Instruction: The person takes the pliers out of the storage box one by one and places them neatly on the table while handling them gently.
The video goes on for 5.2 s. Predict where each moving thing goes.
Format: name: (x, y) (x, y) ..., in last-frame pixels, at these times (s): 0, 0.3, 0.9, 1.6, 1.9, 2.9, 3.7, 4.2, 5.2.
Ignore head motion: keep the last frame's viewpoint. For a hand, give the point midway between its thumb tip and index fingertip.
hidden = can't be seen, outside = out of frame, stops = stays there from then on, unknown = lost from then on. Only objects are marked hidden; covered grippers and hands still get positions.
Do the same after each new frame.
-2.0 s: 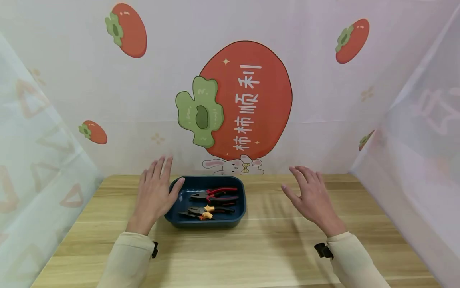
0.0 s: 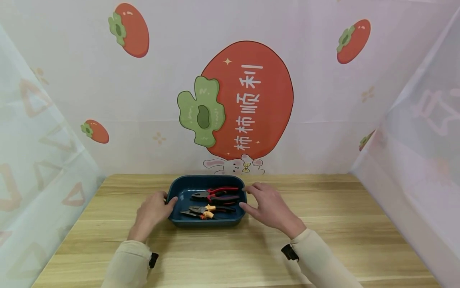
right hand: (239, 200) (232, 199) (222, 197) (216, 191) (213, 188) (210, 193) (211, 197) (211, 198) (209, 194)

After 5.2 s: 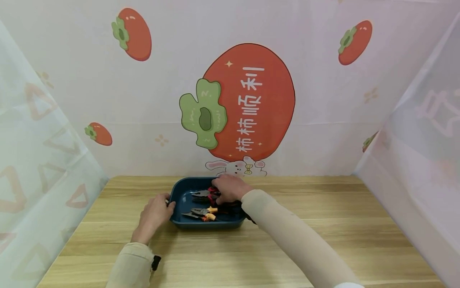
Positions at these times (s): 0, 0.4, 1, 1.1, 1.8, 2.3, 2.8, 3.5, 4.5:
red and black combination pliers: (213, 194) (215, 189) (228, 187) (231, 188) (254, 195) (268, 198) (278, 203) (281, 203) (276, 199)
right hand: (211, 196) (212, 189) (227, 189) (229, 190) (252, 199) (267, 201) (278, 208) (282, 208) (277, 204)

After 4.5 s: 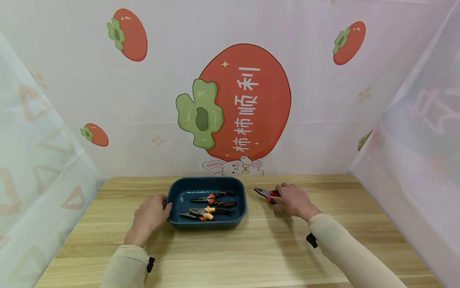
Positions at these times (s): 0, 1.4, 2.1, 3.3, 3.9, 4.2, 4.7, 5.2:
red and black combination pliers: (273, 198) (264, 197) stops
right hand: (274, 203) (260, 204) (258, 204) (260, 200) (250, 198) (240, 197) (229, 198) (219, 202)

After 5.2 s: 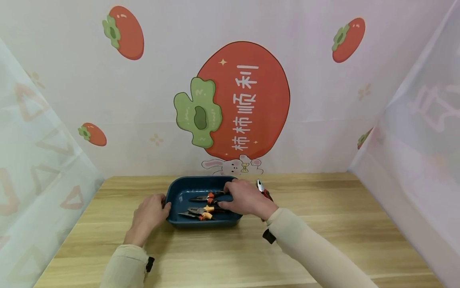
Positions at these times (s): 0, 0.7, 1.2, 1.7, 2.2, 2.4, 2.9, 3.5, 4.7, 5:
yellow and black combination pliers: (209, 212) (209, 212) (209, 212) (210, 211) (210, 212) (210, 211) (211, 207) (216, 202) (258, 189) (266, 189)
right hand: (218, 201) (208, 206) (207, 209) (209, 213) (207, 214) (207, 214) (208, 208) (215, 205) (255, 193) (264, 193)

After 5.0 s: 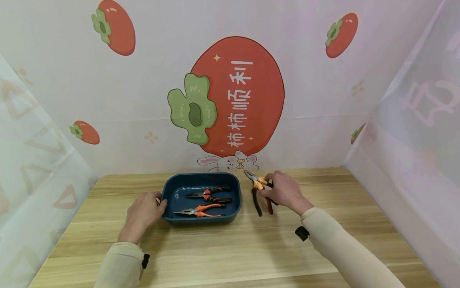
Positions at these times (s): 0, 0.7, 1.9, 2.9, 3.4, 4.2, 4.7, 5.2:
yellow and black combination pliers: (262, 185) (273, 186) (276, 189) (280, 191) stops
right hand: (260, 189) (271, 190) (274, 196) (278, 198) (277, 198) (252, 188) (230, 191) (210, 199)

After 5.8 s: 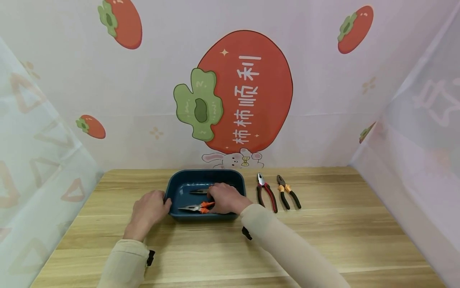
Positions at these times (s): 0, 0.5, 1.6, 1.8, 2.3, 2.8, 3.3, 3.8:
orange needle-nose pliers: (204, 208) (205, 208) (208, 207) (209, 206) (213, 196) (226, 189) (248, 184) (270, 183)
right hand: (204, 208) (205, 209) (208, 209) (208, 209) (211, 199) (225, 194) (248, 190) (271, 190)

